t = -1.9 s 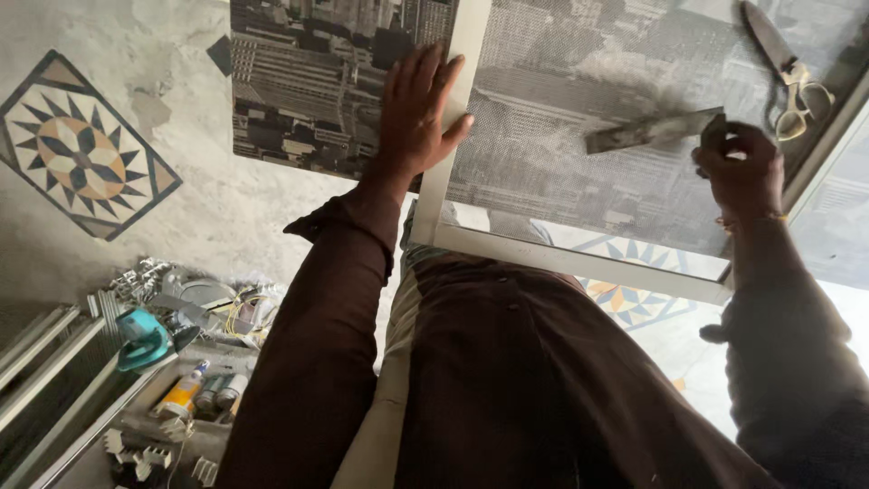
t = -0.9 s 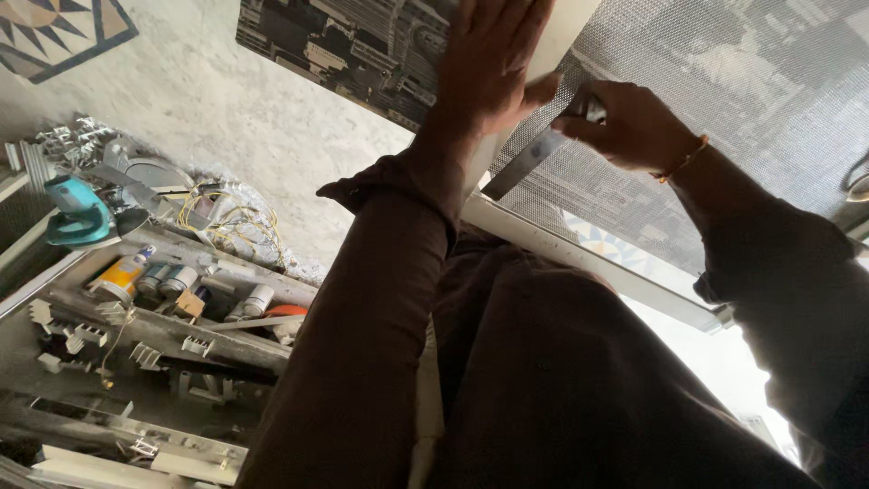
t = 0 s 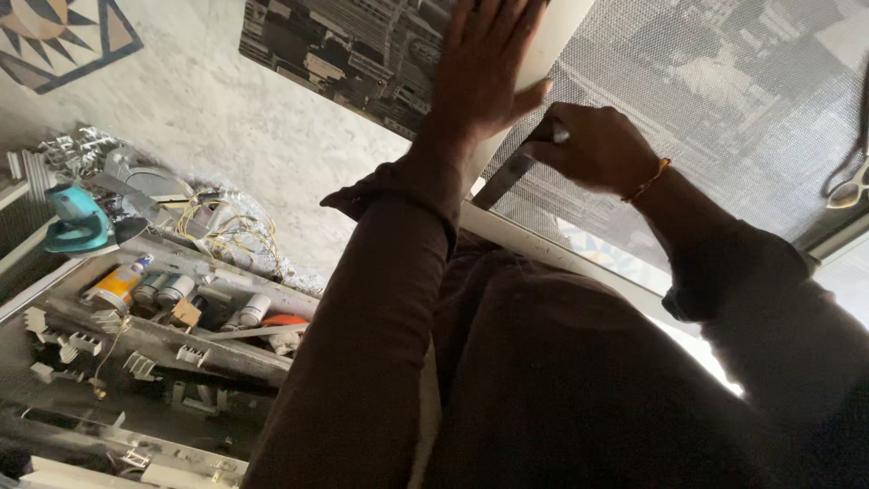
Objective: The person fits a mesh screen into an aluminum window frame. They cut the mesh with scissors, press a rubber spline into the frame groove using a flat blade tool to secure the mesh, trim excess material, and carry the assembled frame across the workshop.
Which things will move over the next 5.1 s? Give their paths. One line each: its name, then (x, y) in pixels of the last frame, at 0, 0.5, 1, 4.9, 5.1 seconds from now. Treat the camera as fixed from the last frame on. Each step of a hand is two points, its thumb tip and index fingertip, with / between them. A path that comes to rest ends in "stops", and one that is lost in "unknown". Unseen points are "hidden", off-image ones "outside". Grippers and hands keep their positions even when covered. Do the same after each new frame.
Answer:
flat metal blade tool: (511, 171) (490, 181) (536, 193) (487, 185) (503, 180)
left hand: (550, 78)/outside (546, 78)/outside (542, 75)/outside (544, 74)/(540, 10) (543, 73)/(543, 6)
right hand: (521, 156)/(542, 144) (495, 175)/(523, 154) (582, 201)/(574, 206) (498, 179)/(517, 166) (515, 167)/(530, 150)

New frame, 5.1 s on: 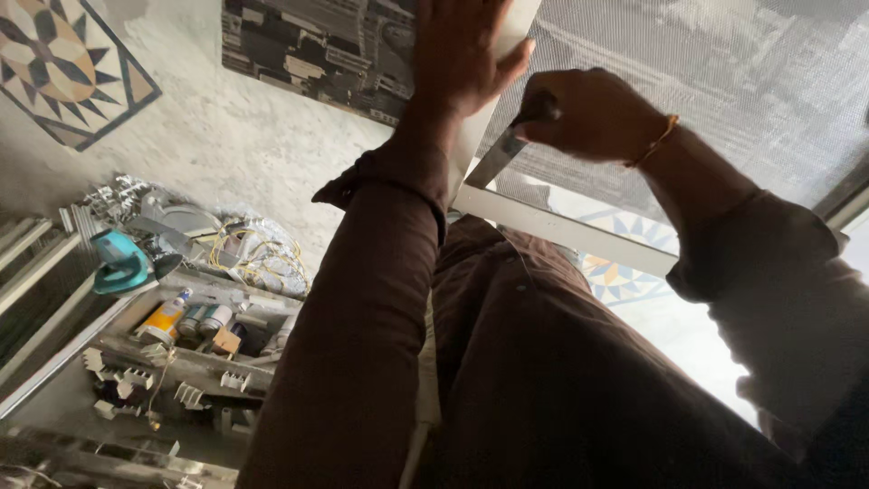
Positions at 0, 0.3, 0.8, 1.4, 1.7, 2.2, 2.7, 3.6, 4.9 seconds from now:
flat metal blade tool: (500, 155) (492, 156) (694, 230) (780, 251) (793, 228) (723, 234) (717, 221) (755, 214) (815, 223)
brass-handled scissors: hidden outside outside outside outside outside outside outside (814, 249)
left hand: (528, 39)/outside (527, 40)/outside (513, 37)/outside (510, 26)/outside (620, 246)/(644, 154) (719, 225)/(698, 228) (739, 208)/(718, 194) (789, 201)/(755, 188) (739, 265)/(757, 232)
right hand: (509, 139)/(524, 120) (506, 150)/(523, 133) (721, 227)/(727, 220) (800, 252)/(805, 237) (766, 277)/(780, 266) (751, 312)/(772, 300) (728, 278)/(730, 261) (737, 283)/(747, 274) (782, 261)/(772, 252)

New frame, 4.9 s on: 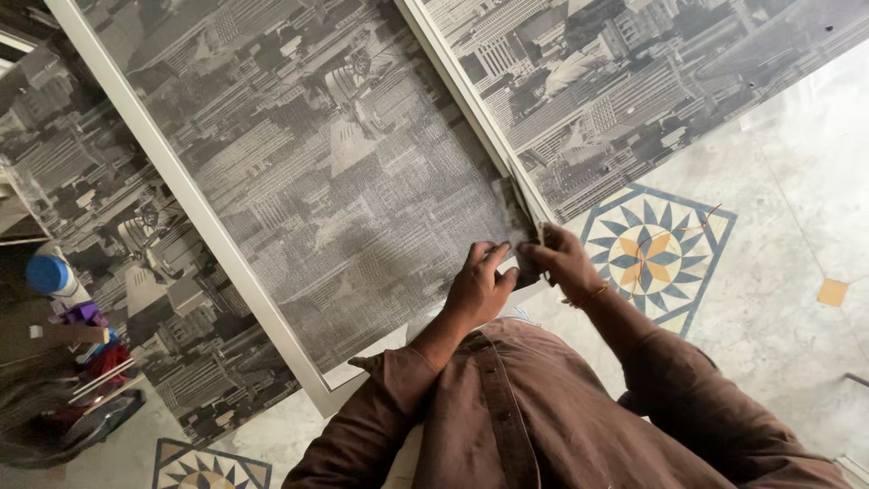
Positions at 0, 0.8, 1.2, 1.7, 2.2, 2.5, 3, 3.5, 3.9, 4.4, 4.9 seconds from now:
flat metal blade tool: (516, 211) (600, 116) (600, 116) (600, 116) (600, 116) (600, 116) (600, 116) hidden hidden hidden hidden
brass-handled scissors: (535, 220) (635, 81) (635, 81) (635, 81) (635, 81) (635, 81) (635, 81) hidden hidden hidden hidden
aluminum frame with mesh screen: (306, 136) (327, 134) (342, 150) (395, 232) (571, 226) (800, 274) outside (835, 477) (818, 479) outside outside
left hand: (511, 274)/(502, 246) (318, 351)/(299, 366) (327, 379)/(304, 388) (338, 470)/(336, 475) outside (489, 461)/(482, 431) (850, 391)/(843, 363) outside outside outside outside
right hand: (532, 243)/(530, 241) (577, 179)/(594, 188) (585, 253)/(588, 252) (610, 399)/(621, 408) outside outside outside outside outside outside outside

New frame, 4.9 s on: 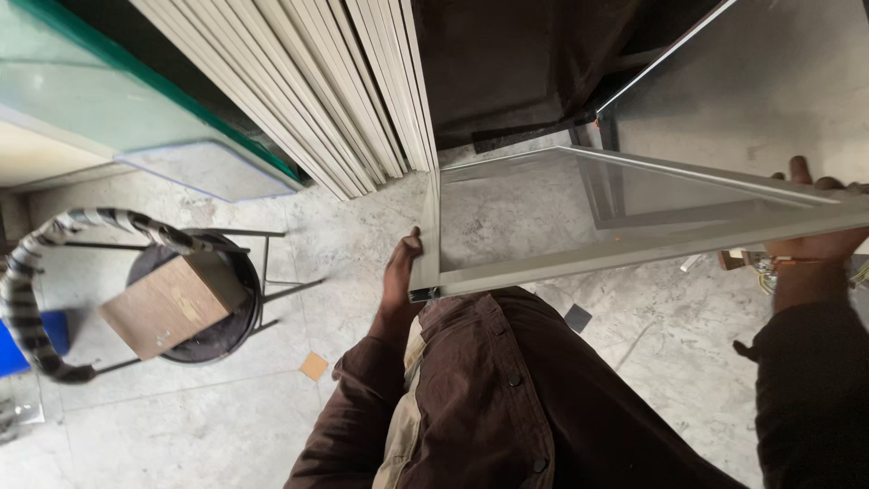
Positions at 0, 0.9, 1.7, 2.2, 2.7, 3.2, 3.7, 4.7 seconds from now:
aluminum frame with mesh screen: (597, 217) (633, 47) outside outside (572, 22) stops
left hand: (430, 261)/(423, 255) (422, 85)/(434, 84) outside (424, 13)/(420, 25) (435, 307)/(446, 319) (432, 368)/(431, 366) (352, 458)/(354, 451) outside
right hand: outside/(844, 190) outside outside outside outside (449, 228)/(445, 221) (376, 279)/(382, 268) outside

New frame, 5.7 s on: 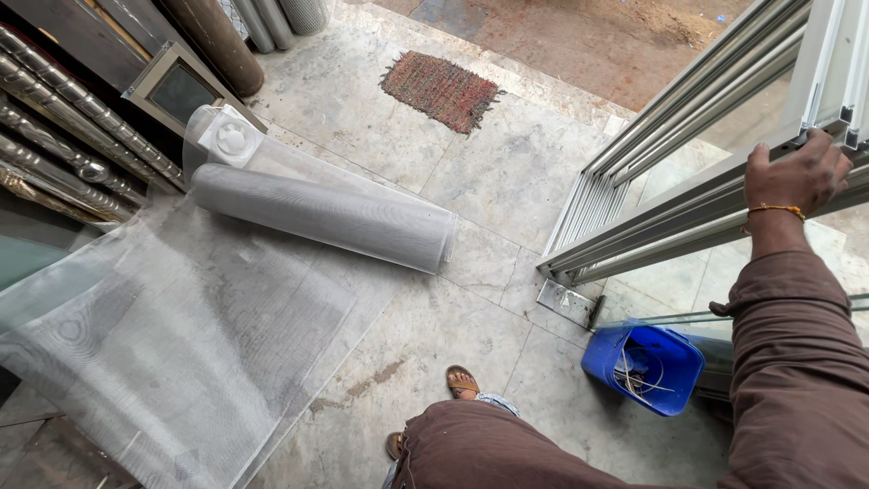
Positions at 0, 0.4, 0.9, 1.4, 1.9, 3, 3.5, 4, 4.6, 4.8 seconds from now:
empty aluminum window frame: (726, 136) (712, 138) (639, 147) (517, 207) (429, 249) outside outside outside outside outside
right hand: (765, 158)/(810, 136) (743, 131)/(782, 116) (606, 183)/(637, 180) (477, 380)/(493, 349) (463, 401)/(453, 360) (263, 377)/(243, 348) outside unknown

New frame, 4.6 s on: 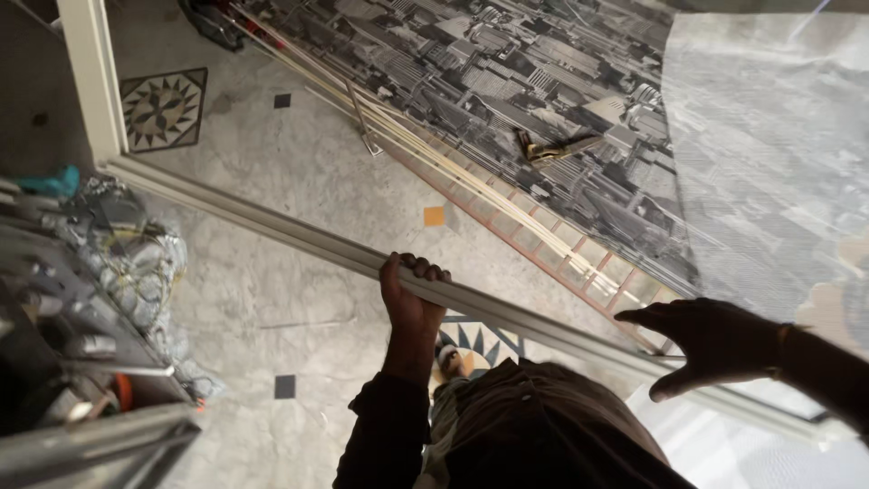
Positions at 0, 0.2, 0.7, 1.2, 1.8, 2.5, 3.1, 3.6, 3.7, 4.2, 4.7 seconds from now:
flat metal blade tool: (524, 144) (524, 144) (524, 144) (524, 144) (529, 157) (560, 85) (614, 209) (615, 181) stops
brass-handled scissors: (559, 149) (559, 149) (559, 149) (559, 149) (559, 149) (559, 149) (559, 149) (559, 149) (562, 152) (580, 106) (623, 216)
empty aluminum window frame: (475, 95) (439, 63) (414, 39) (456, 51) (454, 69) (456, 67) (448, 65) (467, 54) stops
left hand: (394, 256)/(410, 266) (353, 193)/(368, 204) (332, 105)/(342, 116) (367, 72)/(376, 83) (380, 96)/(387, 117) (382, 100)/(378, 121) (381, 96)/(376, 128) (424, 126)/(413, 149) stops
right hand: (653, 388)/(618, 306) (589, 320)/(579, 263) (522, 195)/(532, 176) (501, 184)/(518, 169) (524, 177)/(539, 177) (547, 116)/(563, 117) (604, 229)/(616, 238) (564, 181)/(561, 170) (560, 174)/(558, 164) (571, 141)/(576, 141) (632, 238)/(630, 240)

